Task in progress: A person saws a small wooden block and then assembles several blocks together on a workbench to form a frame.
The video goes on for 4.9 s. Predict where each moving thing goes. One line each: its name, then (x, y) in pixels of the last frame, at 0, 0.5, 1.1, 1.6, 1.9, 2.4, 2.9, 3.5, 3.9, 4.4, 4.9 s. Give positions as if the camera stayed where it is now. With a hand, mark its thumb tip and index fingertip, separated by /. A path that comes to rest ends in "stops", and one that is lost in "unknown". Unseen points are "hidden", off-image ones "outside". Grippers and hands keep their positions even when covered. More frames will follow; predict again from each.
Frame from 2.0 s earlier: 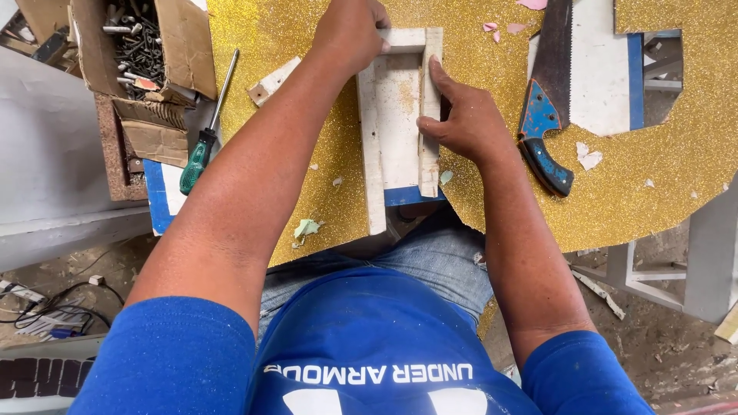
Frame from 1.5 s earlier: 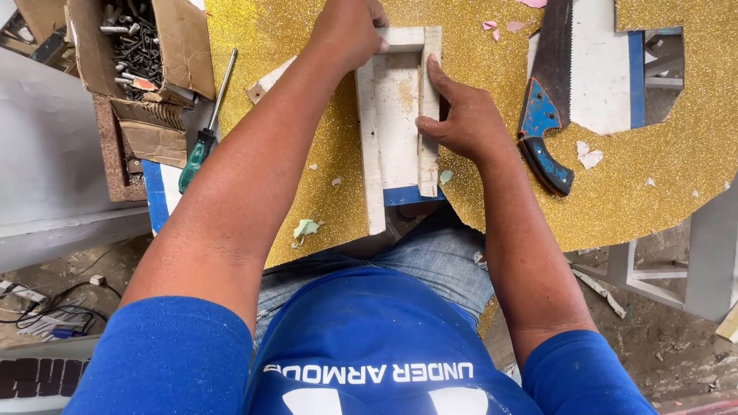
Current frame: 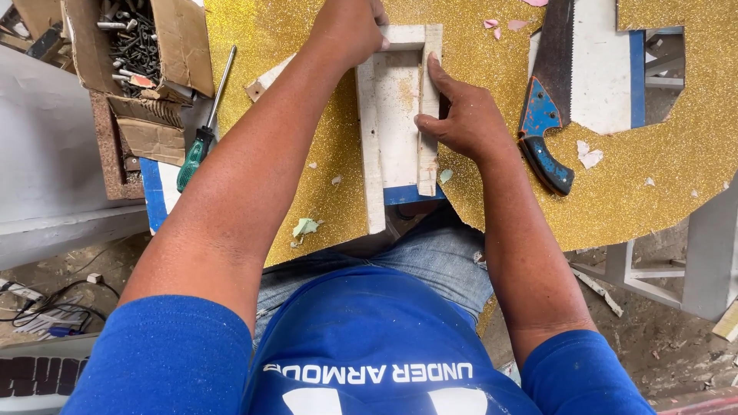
left hand: (383, 46)/(388, 34) (385, 46)/(387, 32) (382, 40)/(386, 35) (361, 39)/(385, 39) (355, 46)/(379, 43) (362, 39)/(383, 38) (380, 45)/(386, 34) (378, 44)/(388, 29) (374, 46)/(385, 38) (374, 46)/(387, 34) (365, 47)/(387, 42)
right hand: (420, 123)/(430, 58) (420, 123)/(430, 58) (420, 123)/(429, 58) (424, 122)/(431, 55) (422, 122)/(429, 54) (423, 119)/(428, 52) (423, 121)/(426, 54) (420, 119)/(441, 47) stops

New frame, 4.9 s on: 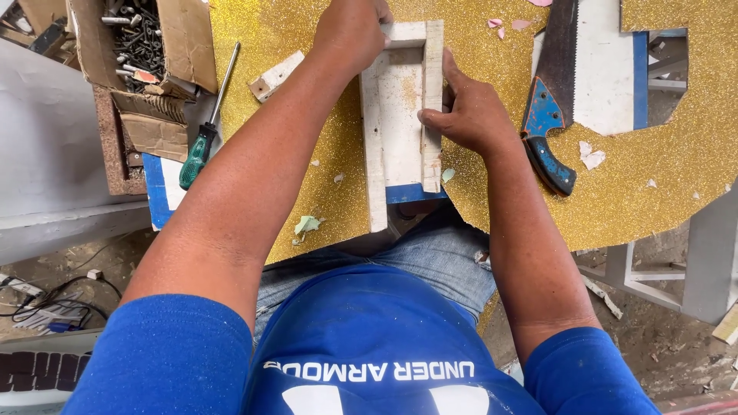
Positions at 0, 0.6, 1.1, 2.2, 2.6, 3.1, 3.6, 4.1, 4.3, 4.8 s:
right hand: (425, 118)/(442, 48) (424, 110)/(441, 49) (424, 109)/(441, 48) (423, 110)/(441, 49) (424, 110)/(441, 48) (425, 111)/(439, 48) (425, 109)/(441, 50) (425, 109)/(442, 50) (430, 104)/(442, 49) (429, 102)/(443, 51)

